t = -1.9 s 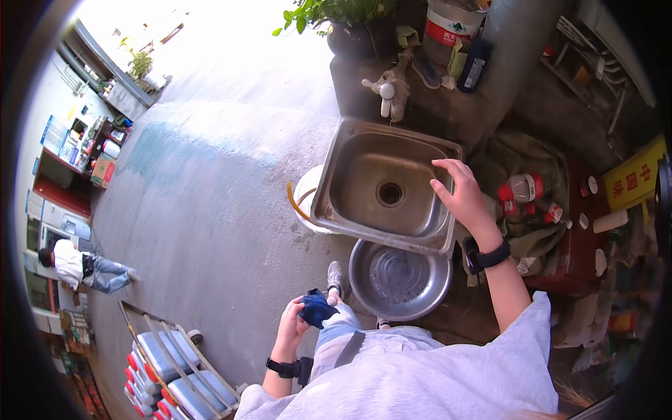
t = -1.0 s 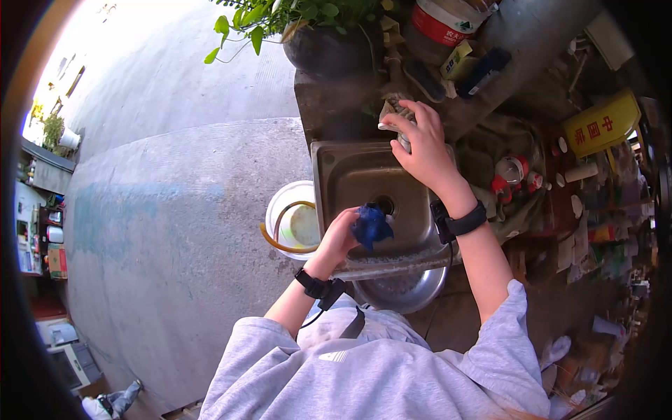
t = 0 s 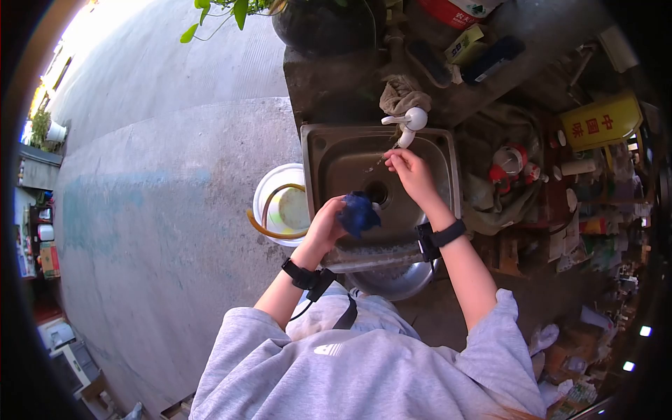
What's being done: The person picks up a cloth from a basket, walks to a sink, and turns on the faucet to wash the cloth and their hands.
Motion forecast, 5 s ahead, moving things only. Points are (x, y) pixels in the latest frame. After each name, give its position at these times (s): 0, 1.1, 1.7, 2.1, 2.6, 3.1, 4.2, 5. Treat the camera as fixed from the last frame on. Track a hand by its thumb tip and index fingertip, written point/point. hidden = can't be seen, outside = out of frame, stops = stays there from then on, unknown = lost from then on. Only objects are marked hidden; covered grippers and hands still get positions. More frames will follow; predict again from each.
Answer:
dark blue cloth: (358, 213) (343, 214) (345, 204) (383, 176) (420, 183) (419, 188) (428, 210) (427, 219)
left hand: (343, 202)/(352, 197) (328, 205)/(335, 197) (329, 195)/(337, 188) (378, 155)/(379, 154) (403, 146)/(402, 145) (402, 162)/(398, 161) (400, 154)/(397, 153) (402, 152)/(393, 160)
right hand: (394, 156)/(387, 156) (379, 133)/(359, 141) (362, 146)/(359, 145) (418, 154)/(396, 153) (438, 174)/(430, 169) (436, 180)/(430, 175) (446, 205)/(440, 197) (446, 213)/(441, 206)

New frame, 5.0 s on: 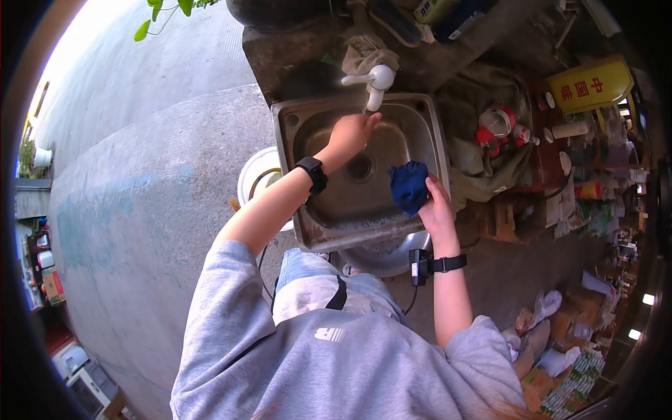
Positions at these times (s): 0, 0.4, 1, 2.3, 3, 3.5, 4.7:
dark blue cloth: (410, 187) (408, 187) (400, 190) (392, 192) (406, 199) (408, 204) (330, 189)
left hand: (375, 118)/(367, 127) (351, 115)/(360, 125) (337, 72)/(346, 96) (351, 83)/(353, 100) (366, 127)/(368, 132) (374, 132)/(371, 136) (314, 171)/(326, 175)
right hand: (430, 178)/(423, 172) (428, 179)/(422, 171) (420, 181)/(414, 173) (410, 180)/(404, 175) (424, 191)/(419, 184) (426, 196)/(421, 189) (394, 119)/(395, 106)

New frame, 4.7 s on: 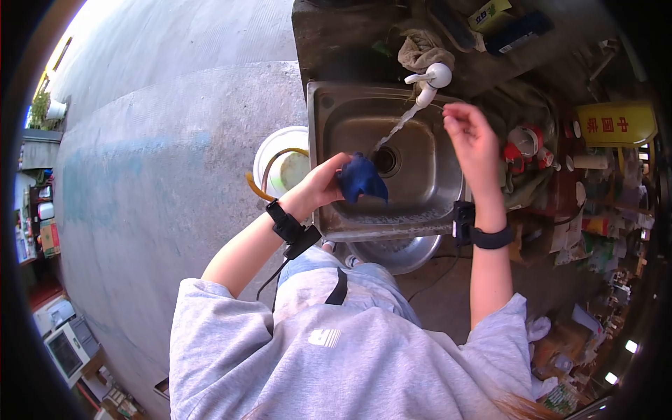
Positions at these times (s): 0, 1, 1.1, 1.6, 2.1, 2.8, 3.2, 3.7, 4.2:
dark blue cloth: (360, 178) (357, 174) (356, 173) (356, 178) (363, 167) (390, 141) (390, 131) (395, 132) (391, 120)
left hand: (347, 157)/(358, 163) (345, 153)/(354, 161) (344, 152)/(353, 159) (343, 158)/(351, 165) (352, 146)/(360, 152) (377, 117)/(385, 122) (367, 122)/(373, 120) (362, 137)/(369, 133) (404, 133)/(401, 107)
right hand: (446, 120)/(448, 108) (446, 76)/(456, 73) (439, 102)/(439, 98) (377, 106)/(383, 115) (381, 107)/(388, 119) (407, 132)/(404, 130) (410, 125)/(408, 126) (408, 123)/(408, 125) (412, 120)/(408, 118)

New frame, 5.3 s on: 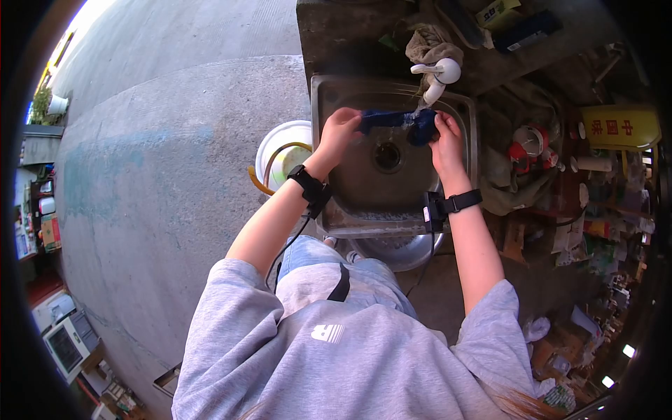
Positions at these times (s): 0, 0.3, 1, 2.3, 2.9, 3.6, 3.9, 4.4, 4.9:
dark blue cloth: (402, 121) (400, 124) (412, 126) (405, 141) (411, 141) (400, 147) (383, 132) (384, 117) (397, 127)
left hand: (358, 116)/(361, 117) (381, 131)/(382, 117) (387, 117)/(383, 113) (418, 117)/(417, 114) (389, 120)/(386, 115) (376, 117)/(376, 113) (358, 107)/(358, 102) (362, 99)/(361, 100) (373, 106)/(371, 106)
right hand: (437, 115)/(435, 112) (421, 108)/(417, 105) (451, 125)/(449, 123) (410, 135)/(412, 119) (425, 129)/(436, 131) (426, 145)/(427, 148) (417, 132)/(414, 132) (408, 114)/(413, 116) (428, 116)/(422, 125)

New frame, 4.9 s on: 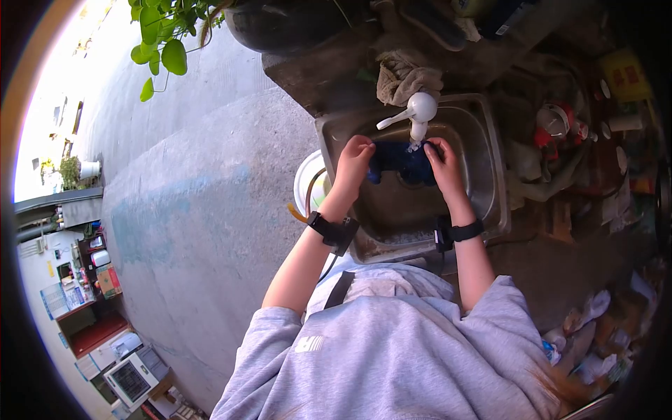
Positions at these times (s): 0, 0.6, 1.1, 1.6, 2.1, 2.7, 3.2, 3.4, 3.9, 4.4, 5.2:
dark blue cloth: (401, 160) (426, 164) (422, 168) (422, 168) (409, 168) (393, 168) (402, 172) (405, 168) (411, 162) stops
left hand: (372, 145)/(372, 144) (392, 147)/(390, 140) (405, 154)/(415, 160) (411, 165)/(408, 163) (392, 157)/(392, 148) (376, 152)/(398, 152) (381, 149)/(408, 156) (378, 148)/(398, 153) (386, 158)/(398, 152) (391, 155)/(402, 157) (396, 167)/(392, 159)
right hand: (429, 141)/(427, 149) (460, 147)/(441, 142) (449, 148)/(431, 146) (440, 148)/(435, 144) (432, 152)/(415, 150) (412, 159)/(409, 141) (414, 159)/(414, 155) (422, 153)/(421, 150) (417, 156)/(416, 151) (437, 151)/(429, 145) (431, 154)/(428, 147)

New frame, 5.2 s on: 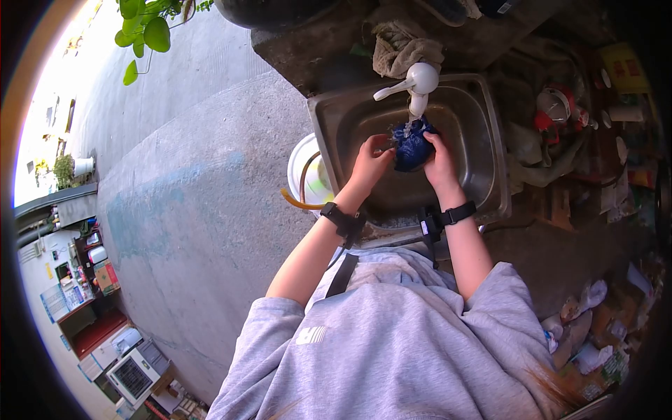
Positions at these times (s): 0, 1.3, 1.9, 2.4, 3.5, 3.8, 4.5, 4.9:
dark blue cloth: (412, 145) (408, 141) (405, 155) (389, 138) (404, 147) (402, 142) (403, 150) (397, 153)
left hand: (393, 147)/(388, 139) (385, 138)/(396, 136) (392, 133)/(401, 133) (382, 124)/(403, 127) (387, 132)/(396, 135) (389, 130)/(405, 132) (391, 141)/(407, 142) (383, 145)/(397, 148)
right hand: (429, 133)/(426, 126) (423, 140)/(422, 138) (409, 137)/(408, 132) (380, 134)/(387, 125) (419, 122)/(412, 122) (421, 125)/(415, 115) (424, 128)/(412, 127) (415, 136)/(408, 133)

